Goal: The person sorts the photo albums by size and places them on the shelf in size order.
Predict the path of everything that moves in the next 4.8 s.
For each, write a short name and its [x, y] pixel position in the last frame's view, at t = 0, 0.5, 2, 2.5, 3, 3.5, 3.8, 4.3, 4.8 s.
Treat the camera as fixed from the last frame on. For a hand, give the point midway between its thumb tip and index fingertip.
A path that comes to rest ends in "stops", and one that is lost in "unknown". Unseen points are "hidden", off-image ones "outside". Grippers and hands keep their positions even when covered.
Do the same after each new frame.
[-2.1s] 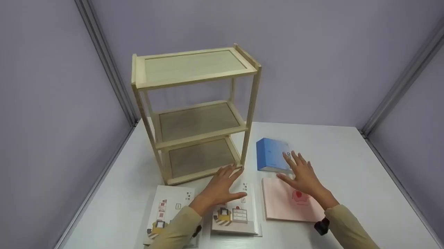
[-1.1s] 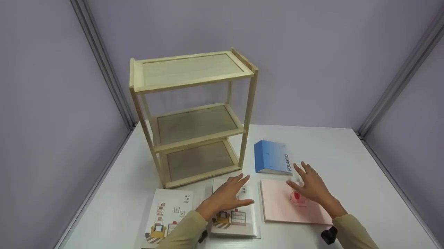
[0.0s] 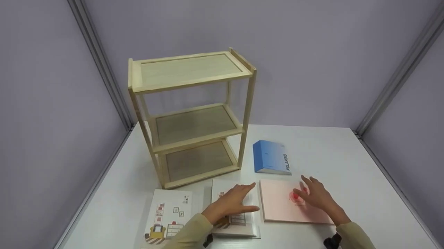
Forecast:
left hand: [257, 193] [260, 196] [269, 202] [271, 203] [272, 204] [273, 202] stops
right hand: [297, 182] [301, 185] [314, 187] [314, 186] [316, 186] [320, 187] stops

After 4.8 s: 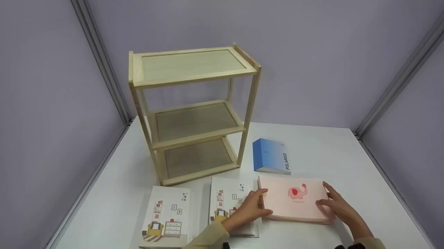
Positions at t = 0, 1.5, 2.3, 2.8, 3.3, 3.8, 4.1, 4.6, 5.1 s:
pink photo album with elephant: [293, 198] [292, 198] [290, 194] [290, 191] [289, 188] [289, 185] [287, 182] [285, 181] [283, 178]
left hand: [270, 199] [268, 199] [264, 194] [263, 191] [262, 188] [261, 185] [260, 184] [256, 182] [254, 180]
right hand: [319, 190] [320, 192] [317, 188] [316, 185] [317, 183] [316, 179] [315, 178] [312, 176] [311, 174]

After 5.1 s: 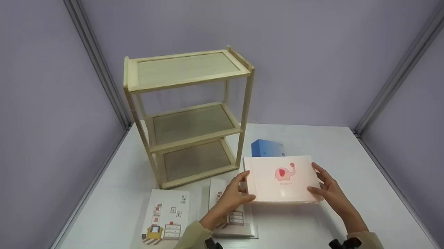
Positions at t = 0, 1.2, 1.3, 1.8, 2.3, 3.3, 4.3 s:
pink photo album with elephant: [281, 178] [278, 174] [278, 173] [278, 170] [278, 168] [278, 166] [275, 161]
left hand: [252, 181] [248, 176] [247, 175] [246, 173] [246, 171] [243, 168] [239, 165]

